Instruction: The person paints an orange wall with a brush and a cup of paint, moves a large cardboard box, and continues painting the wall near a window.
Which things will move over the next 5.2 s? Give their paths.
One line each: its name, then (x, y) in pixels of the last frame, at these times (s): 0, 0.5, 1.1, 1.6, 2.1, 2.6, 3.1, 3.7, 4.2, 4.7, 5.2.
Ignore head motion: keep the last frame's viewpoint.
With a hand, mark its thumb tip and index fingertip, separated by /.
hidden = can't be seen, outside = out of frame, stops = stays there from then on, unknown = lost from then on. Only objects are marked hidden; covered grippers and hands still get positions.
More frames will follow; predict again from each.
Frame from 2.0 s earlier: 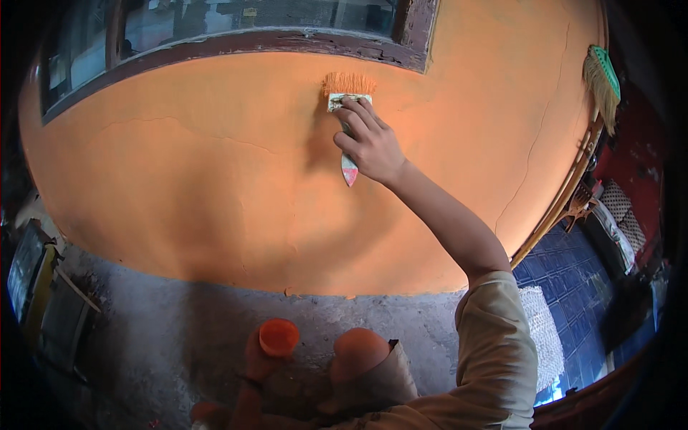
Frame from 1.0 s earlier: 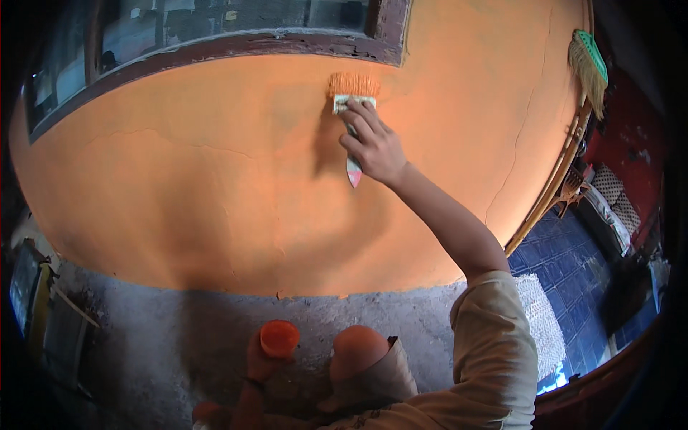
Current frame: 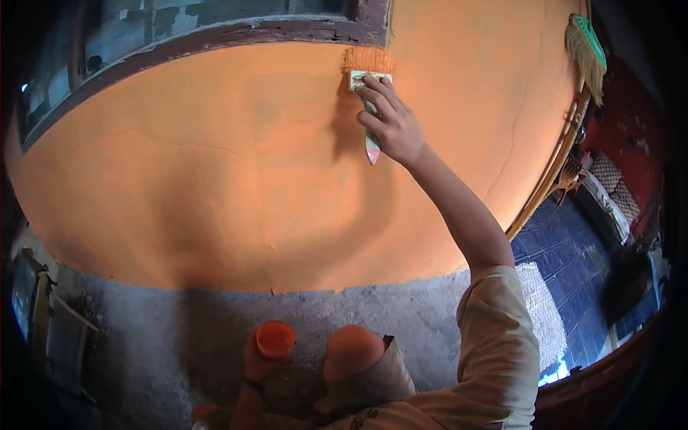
paintbrush with pale green handle: (371, 95) (365, 133) (375, 143) (347, 123) (303, 179) (300, 166) (273, 60) (254, 96) (267, 199) (308, 146) (294, 89)
left hand: (292, 355)/(268, 327) (290, 354)/(268, 328) (291, 352)/(267, 325) (289, 351)/(263, 325) (285, 352)/(256, 324) stops
right hand: (367, 117)/(370, 116) (361, 151)/(364, 152) (374, 160)/(375, 160) (348, 148)/(349, 145) (311, 187)/(304, 186) (304, 188)/(294, 184) (285, 69)/(277, 70) (253, 99)/(252, 94) (273, 198)/(264, 194) (310, 162)/(297, 154) (295, 112)/(291, 110)

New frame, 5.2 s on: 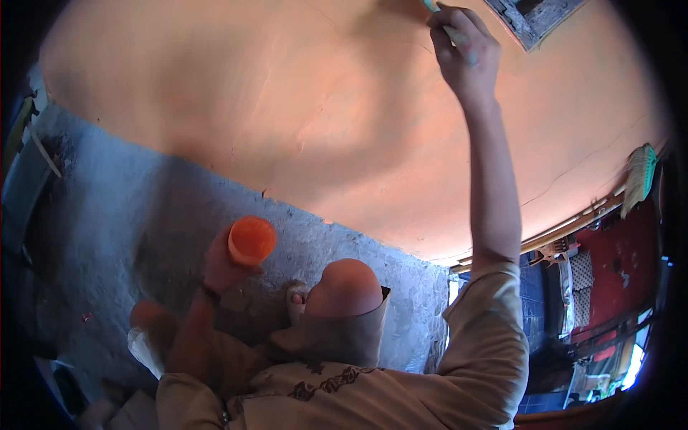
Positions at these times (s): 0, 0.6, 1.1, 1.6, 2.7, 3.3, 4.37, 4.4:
paintbrush with pale green handle: (443, 21) (390, 34) (406, 40) (369, 152) (280, 158) (239, 236) (233, 233) (232, 232)
orange plastic paint cup: (252, 241) (240, 239) (242, 237) (242, 236) (241, 235) (237, 238) (225, 229) (223, 229)
left hand: (259, 266)/(239, 223) (251, 265)/(225, 220) (253, 265)/(234, 221) (255, 265)/(237, 221) (244, 251)/(231, 216) (242, 248)/(223, 212) (237, 252)/(214, 206) (236, 252)/(213, 206)
right hand: (429, 39)/(427, 34) (386, 46)/(382, 39) (408, 46)/(404, 37) (366, 162)/(357, 154) (280, 168)/(295, 151) (250, 239)/(241, 238) stops

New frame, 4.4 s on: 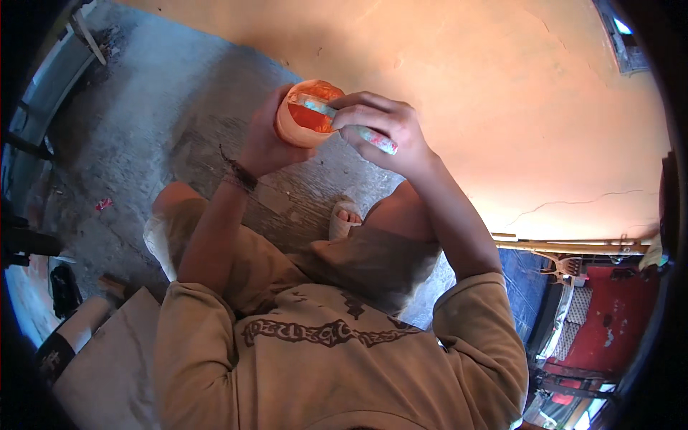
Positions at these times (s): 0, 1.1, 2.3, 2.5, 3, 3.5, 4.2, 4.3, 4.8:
paintbrush with pale green handle: (333, 113) (314, 104) (421, 101) (397, 135) (382, 162) (413, 110) (420, 103) (387, 123) (405, 86)
orange plastic paint cup: (310, 114) (290, 129) (285, 118) (282, 119) (282, 113) (282, 67) (248, 98) (240, 99) (244, 91)
left hand: (315, 142)/(305, 87) (295, 150)/(291, 100) (297, 143)/(280, 102) (294, 148)/(279, 105) (296, 142)/(280, 97) (298, 91)/(281, 55) (270, 112)/(241, 91) (262, 111)/(231, 92) (269, 102)/(238, 79)
right hand: (346, 126)/(339, 121) (303, 103)/(311, 93) (438, 102)/(432, 94) (409, 133)/(409, 129) (393, 157)/(393, 156) (399, 120)/(399, 116) (411, 111)/(408, 106) (388, 123)/(383, 120) (392, 95)/(393, 90)

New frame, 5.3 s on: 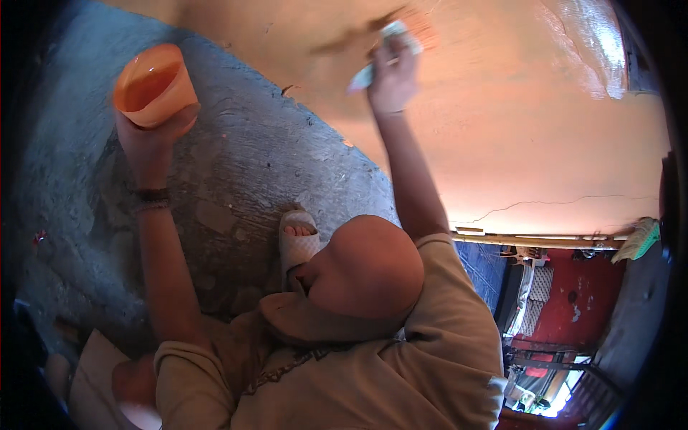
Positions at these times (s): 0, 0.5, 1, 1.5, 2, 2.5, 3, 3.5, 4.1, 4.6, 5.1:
paintbrush with pale green handle: (393, 45) (392, 52) (340, 66) (349, 64) (404, 87) (400, 125) (537, 85) (547, 44) (323, 144) (301, 178) (303, 67)
orange plastic paint cup: (154, 86) (146, 101) (143, 106) (142, 107) (166, 103) (195, 73) (220, 77) (188, 73) (173, 87) (213, 132) (253, 100)
left hand: (191, 102)/(152, 73) (180, 111)/(140, 87) (178, 121)/(139, 99) (176, 123)/(132, 105) (196, 120)/(155, 97) (225, 92)/(182, 63) (252, 99)/(209, 61) (227, 92)/(174, 58) (209, 104)/(159, 75) (225, 158)/(198, 114) (251, 122)/(237, 73)
right hand: (372, 59)/(371, 53) (375, 68)/(376, 63) (326, 79)/(326, 77) (334, 79)/(337, 72) (408, 93)/(409, 92) (402, 126)/(398, 121) (526, 91)/(526, 84) (541, 54)/(539, 42) (314, 147)/(320, 139) (316, 170)/(309, 159) (312, 75)/(317, 51)

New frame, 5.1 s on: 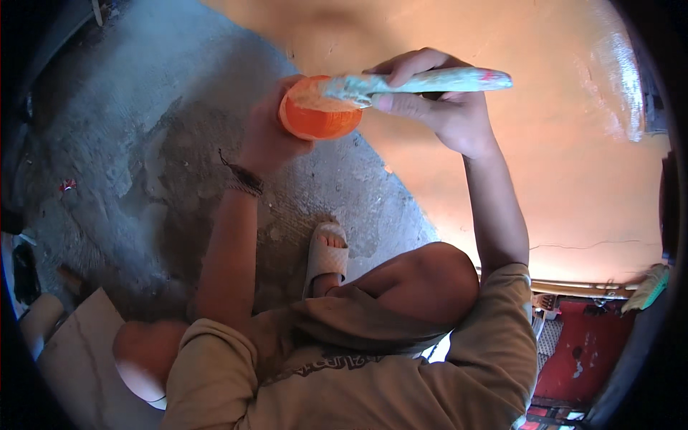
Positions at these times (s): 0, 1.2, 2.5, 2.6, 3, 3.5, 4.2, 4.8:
paintbrush with pale green handle: (382, 86) (344, 84) (333, 70) (334, 71) (337, 67) (355, 57) (390, 155) (353, 134)
orange plastic paint cup: (319, 109) (306, 81) (310, 92) (309, 91) (314, 90) (299, 94) (241, 126) (229, 157)
left hand: (313, 128)/(310, 81) (303, 108)/(295, 46) (302, 123)/(294, 68) (302, 120)/(293, 68) (307, 121)/(302, 66) (296, 118)/(288, 66) (261, 143)/(234, 117) (246, 170)/(224, 141)
right hand: (388, 93)/(394, 75) (352, 87)/(348, 74) (330, 62)/(328, 52) (327, 65)/(325, 53) (335, 50)/(332, 45) (380, 33)/(365, 33) (387, 158)/(394, 149) (352, 138)/(350, 129)

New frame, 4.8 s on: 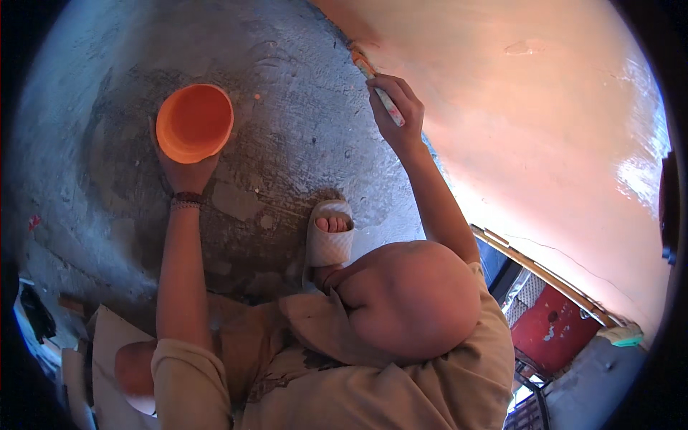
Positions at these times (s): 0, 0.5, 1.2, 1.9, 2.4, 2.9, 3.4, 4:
paintbrush with pale green handle: (376, 86) (388, 76) (372, 73) (385, 96) (395, 91) (408, 107) (402, 115) (407, 105)
orange plastic paint cup: (195, 124) (190, 134) (188, 132) (178, 134) (175, 131) (176, 129) (174, 127) (172, 124)
left hand: (221, 134)/(185, 104) (215, 148)/(189, 121) (217, 143)/(188, 118) (219, 139)/(187, 114) (220, 135)/(188, 110) (219, 134)/(189, 109) unknown
right hand: (374, 90)/(373, 80) (387, 83)/(387, 73) (368, 83)/(364, 69) (387, 97)/(387, 88) (387, 100)/(387, 91) (405, 103)/(409, 98) (400, 115)/(401, 107) (400, 111)/(401, 103)

